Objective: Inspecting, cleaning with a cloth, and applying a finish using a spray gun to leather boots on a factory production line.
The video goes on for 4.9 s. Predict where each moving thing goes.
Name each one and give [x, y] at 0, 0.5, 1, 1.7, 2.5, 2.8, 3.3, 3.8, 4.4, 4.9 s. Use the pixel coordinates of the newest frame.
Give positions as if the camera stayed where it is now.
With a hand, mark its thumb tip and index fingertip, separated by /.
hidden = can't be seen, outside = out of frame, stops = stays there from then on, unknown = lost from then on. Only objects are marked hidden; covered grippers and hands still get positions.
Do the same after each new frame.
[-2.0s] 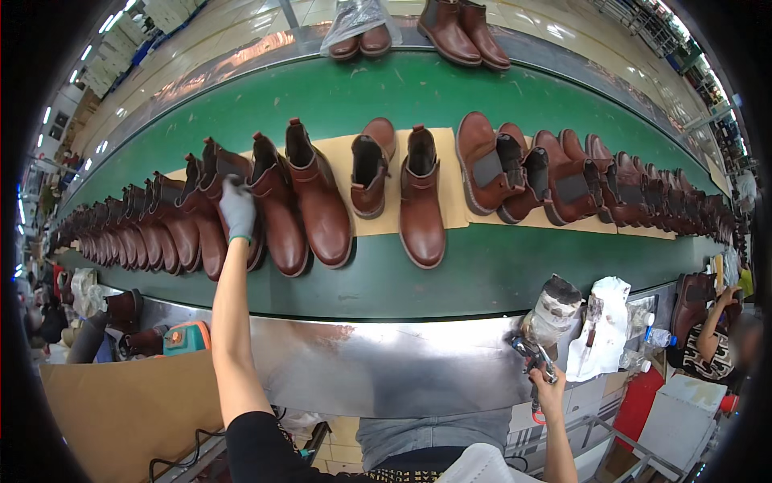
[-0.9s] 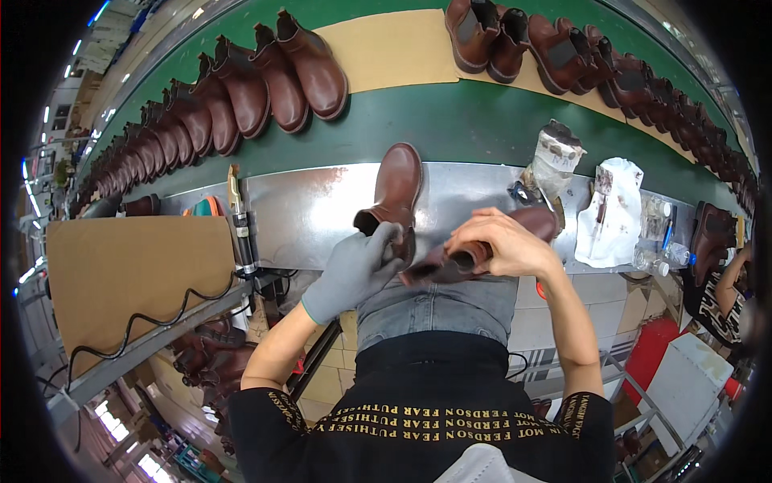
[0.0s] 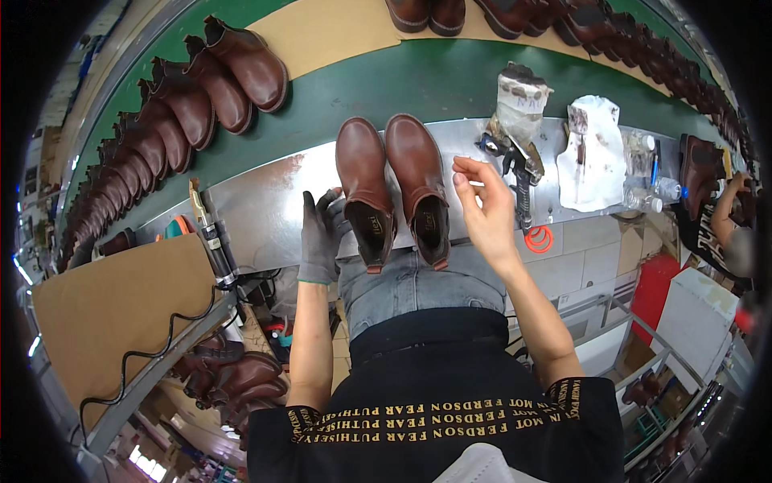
brown leather ankle boot: [364, 187] [384, 169] [406, 174] [394, 182] [347, 156] [344, 158] [365, 201] [358, 203] [375, 195] [362, 206]
brown leather ankle boot: [417, 184] [417, 184] [417, 184] [443, 163] [386, 199] [393, 198] [442, 193] [437, 188] [425, 180] [440, 189]
left hand: [305, 195]/[340, 192] [369, 192]/[363, 185] [344, 188]/[375, 185] [308, 198]/[350, 192] [336, 192]/[373, 184] [335, 198]/[380, 183] [332, 234]/[359, 217] [313, 228]/[341, 212] [389, 164]/[332, 144] [366, 163]/[341, 140]
right hand: [457, 180]/[455, 164] [391, 231]/[398, 238] [414, 216]/[429, 219] [496, 174]/[481, 183] [462, 170]/[428, 171] [450, 180]/[430, 178] [464, 179]/[441, 184] [459, 165]/[431, 173] [409, 145]/[424, 137] [425, 155]/[433, 126]

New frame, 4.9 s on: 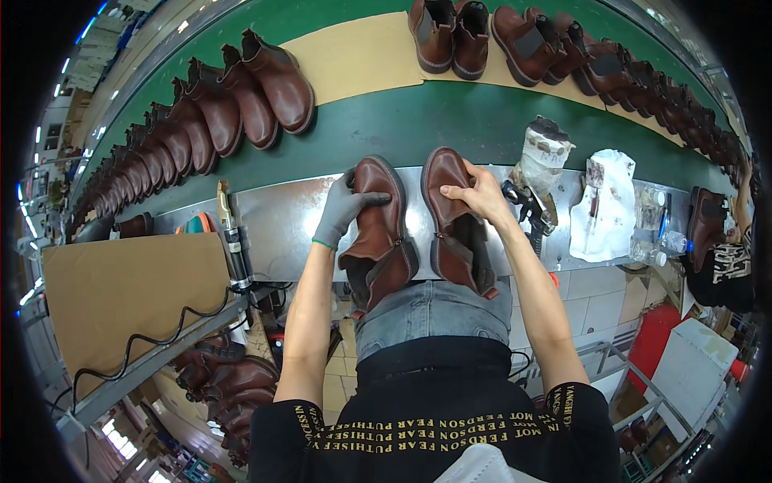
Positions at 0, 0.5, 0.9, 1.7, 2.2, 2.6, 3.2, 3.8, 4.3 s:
brown leather ankle boot: [379, 235] hidden hidden hidden hidden [326, 224] [345, 225] stops
brown leather ankle boot: [455, 227] [476, 244] [472, 250] [478, 247] [478, 248] [480, 240] [453, 264] [461, 235] [461, 203]
thin touch-up brush pen: [595, 199] [595, 199] [595, 199] [595, 199] [595, 199] [595, 199] [595, 199] [584, 201] [569, 212]
right hand: [444, 194]/[454, 166] [457, 198]/[444, 197] [452, 207]/[442, 200] [462, 202]/[449, 195] [473, 194]/[454, 196] [470, 187]/[449, 181] [490, 233]/[485, 204] [572, 214]/[581, 204] [604, 222]/[624, 220]

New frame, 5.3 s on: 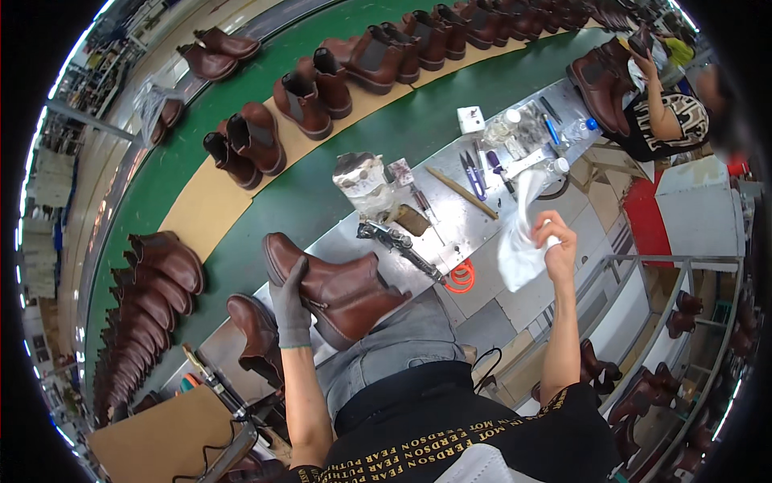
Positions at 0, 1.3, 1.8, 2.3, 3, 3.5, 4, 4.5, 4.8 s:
brown leather ankle boot: [335, 287] [373, 316] [378, 324] [378, 325] [380, 325] [352, 308] [305, 262] [299, 267] [302, 271]
stained white cloth: [526, 235] [472, 274] [407, 297] [406, 299] [403, 291] [408, 271] [396, 334] [389, 322] [391, 322]
left hand: [302, 264]/[287, 252] [373, 291]/[347, 253] [381, 302]/[352, 257] [380, 303]/[352, 258] [379, 312]/[355, 260] [332, 291]/[315, 261] [268, 277]/[253, 280] [283, 286]/[255, 287] [289, 289]/[260, 288]
right hand: [541, 239]/[529, 231] [464, 222]/[447, 186] [372, 267]/[352, 231] [383, 265]/[355, 243] [365, 265]/[356, 233] [391, 232]/[378, 219] [365, 305]/[361, 265] [360, 287]/[358, 265] [367, 284]/[358, 268]

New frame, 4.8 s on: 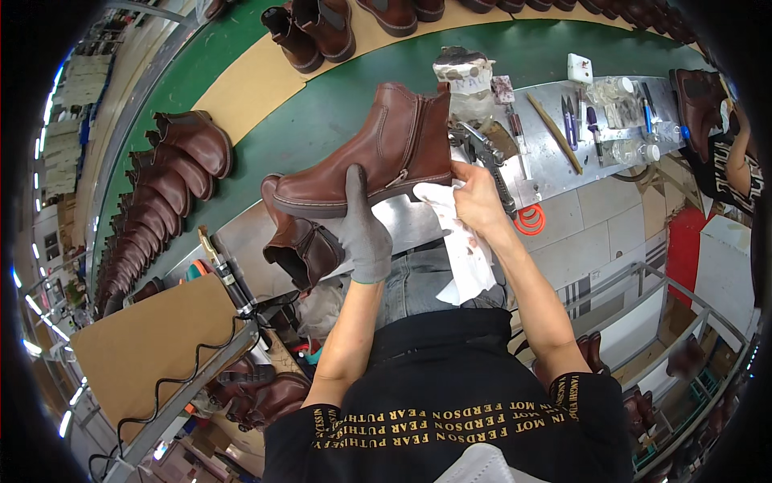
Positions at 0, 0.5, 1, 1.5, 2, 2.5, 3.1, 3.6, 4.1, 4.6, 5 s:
brown leather ankle boot: [374, 157] [381, 152] [375, 158] [374, 156] [375, 153] [369, 151] [369, 149] [363, 145] [345, 117] [313, 119] [323, 122]
spray gun with wrapped cup: [468, 111] [468, 111] [468, 111] [468, 111] [468, 111] [468, 111] [468, 111] [468, 111] [468, 111] [462, 108] [425, 140]
stained white cloth: [460, 244] [474, 245] [459, 247] [475, 246] [464, 244] [430, 249] [437, 243] [440, 238] [572, 150] [568, 142] [568, 142]
left hand: [354, 173]/[315, 166] [353, 173]/[318, 162] [356, 181]/[316, 167] [356, 173]/[317, 163] [351, 172]/[313, 162] [341, 170]/[308, 164] [341, 173]/[305, 168] [344, 171]/[304, 165] [300, 147]/[301, 143] [274, 155]/[281, 152] [287, 152]/[281, 166]
right hand: [439, 193]/[432, 173] [437, 193]/[433, 169] [442, 194]/[430, 168] [438, 192]/[434, 169] [435, 190]/[435, 164] [434, 191]/[433, 141] [437, 187]/[432, 147] [429, 179]/[430, 148] [596, 106]/[600, 80] [468, 165]/[477, 164] [443, 226]/[449, 214]

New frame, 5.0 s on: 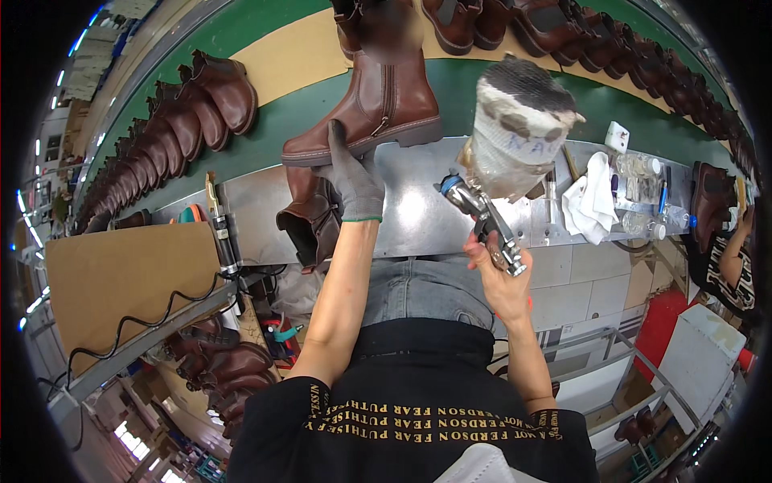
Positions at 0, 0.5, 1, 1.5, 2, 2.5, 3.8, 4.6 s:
brown leather ankle boot: [309, 217] [309, 217] [309, 217] [309, 217] [309, 217] [309, 217] [309, 200] [293, 197]
brown leather ankle boot: [376, 109] [377, 109] [378, 110] [379, 118] [377, 127] [413, 160] [406, 162] [311, 191]
spray gun with wrapped cup: [504, 163] [515, 170] [533, 175] [525, 159] [515, 155] stops
left hand: [335, 124]/[318, 136] [335, 125]/[319, 135] [335, 127]/[326, 132] [335, 133]/[334, 135] [327, 142]/[334, 140] [337, 141]/[366, 131] [317, 226]/[298, 210] [286, 225]/[280, 203]
right hand: [468, 243]/[473, 234] [465, 257]/[478, 233] [478, 245]/[484, 235] [499, 204]/[510, 215] [525, 209]/[550, 193] [486, 152]/[484, 138] [463, 167]/[458, 153] [332, 249]/[346, 201]

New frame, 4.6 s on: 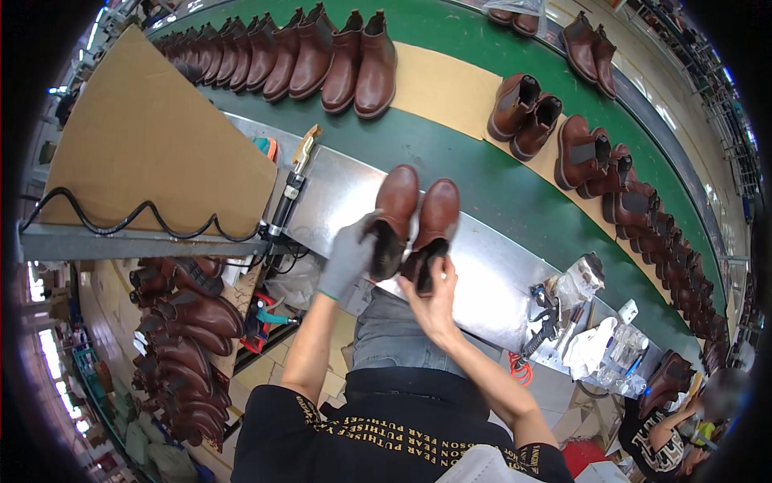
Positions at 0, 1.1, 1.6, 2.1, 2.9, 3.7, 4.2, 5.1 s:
brown leather ankle boot: [392, 217] [334, 170] stops
brown leather ankle boot: [433, 232] [435, 199] stops
pair of brown leather boots: [525, 116] [524, 116] [521, 124] [522, 122] [500, 119] [500, 119] [512, 115] [518, 115]
left hand: [369, 236]/[374, 213] [524, 138]/[521, 126] [524, 145]/[523, 134] [546, 144]/[549, 131] [620, 117]/[614, 123] [503, 169]/[490, 122] [514, 169]/[534, 133] [576, 165]/[582, 160]
right hand: [397, 283]/[436, 252] outside [645, 381]/[660, 379] [595, 343]/[600, 339] [584, 339]/[590, 334] [576, 335]/[582, 330] [572, 339]/[578, 333] [574, 343]/[578, 339]

